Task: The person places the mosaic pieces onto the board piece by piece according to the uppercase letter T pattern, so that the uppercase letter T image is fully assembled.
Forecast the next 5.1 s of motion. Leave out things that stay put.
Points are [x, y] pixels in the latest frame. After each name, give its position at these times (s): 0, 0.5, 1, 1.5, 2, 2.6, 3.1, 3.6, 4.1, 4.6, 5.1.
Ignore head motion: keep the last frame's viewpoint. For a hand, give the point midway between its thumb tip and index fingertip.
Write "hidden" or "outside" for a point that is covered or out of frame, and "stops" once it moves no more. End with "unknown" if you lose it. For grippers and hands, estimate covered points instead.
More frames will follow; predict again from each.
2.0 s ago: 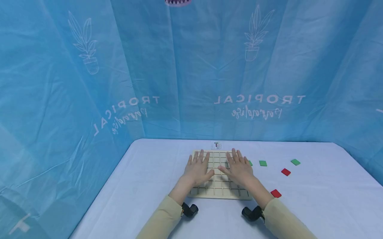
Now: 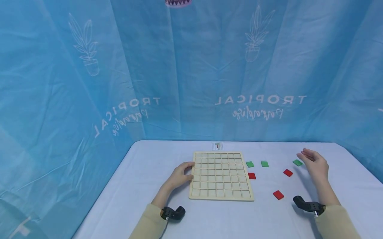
green square mosaic tile: [297, 163] [297, 163] [297, 163] [291, 153] [264, 146] [225, 150] [211, 154] [211, 159] stops
right hand: [295, 151] [296, 161] [296, 162] [289, 151] [262, 144] [223, 147] [209, 152] [208, 157] [208, 158] [207, 152] [233, 142]

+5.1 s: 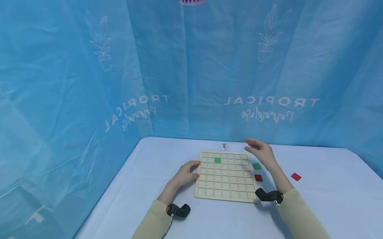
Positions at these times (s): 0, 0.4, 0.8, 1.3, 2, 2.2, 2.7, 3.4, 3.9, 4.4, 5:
green square mosaic tile: [272, 167] [272, 167] [272, 167] [272, 167] [273, 163] [273, 158] [249, 151] [225, 156] [224, 160] stops
right hand: [241, 143] [266, 147] [271, 155] [269, 161] [269, 160] [267, 155] [244, 149] [221, 153] [220, 158] [221, 152] [253, 151]

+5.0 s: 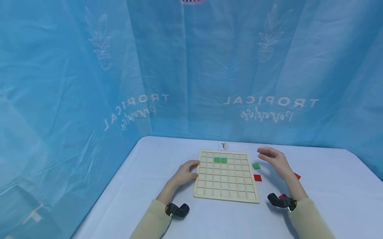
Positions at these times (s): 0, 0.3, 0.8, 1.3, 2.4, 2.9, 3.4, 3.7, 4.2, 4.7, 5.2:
green square mosaic tile: [256, 166] [256, 166] [256, 166] [258, 160] [231, 155] [230, 161] stops
right hand: [252, 151] [254, 156] [252, 162] [254, 158] [228, 153] [227, 158] [227, 158] [231, 150] [269, 149] [292, 163] [290, 172]

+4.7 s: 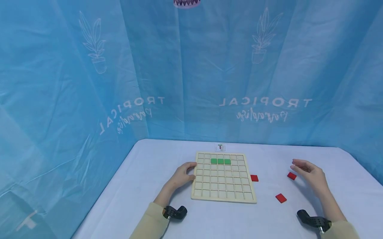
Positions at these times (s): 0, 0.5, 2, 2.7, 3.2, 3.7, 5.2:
red square mosaic tile: [291, 176] [291, 176] [252, 157] [223, 158] [221, 164] stops
right hand: [287, 162] [286, 171] [247, 154] [218, 156] [215, 163] [215, 165] [268, 172]

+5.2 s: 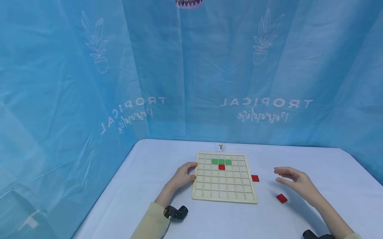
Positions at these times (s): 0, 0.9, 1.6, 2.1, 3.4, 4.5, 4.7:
red square mosaic tile: [282, 199] [281, 198] [282, 191] [270, 168] [222, 171] stops
right hand: [269, 173] [274, 195] [278, 188] [265, 164] [218, 169] [228, 158] [241, 162]

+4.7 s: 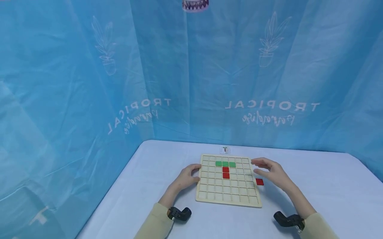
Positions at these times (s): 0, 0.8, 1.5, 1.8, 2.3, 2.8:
red square mosaic tile: [260, 182] [260, 182] [258, 170] [238, 173] [227, 178] [227, 181]
right hand: [246, 165] [256, 179] [254, 167] [235, 170] [224, 177] [224, 180]

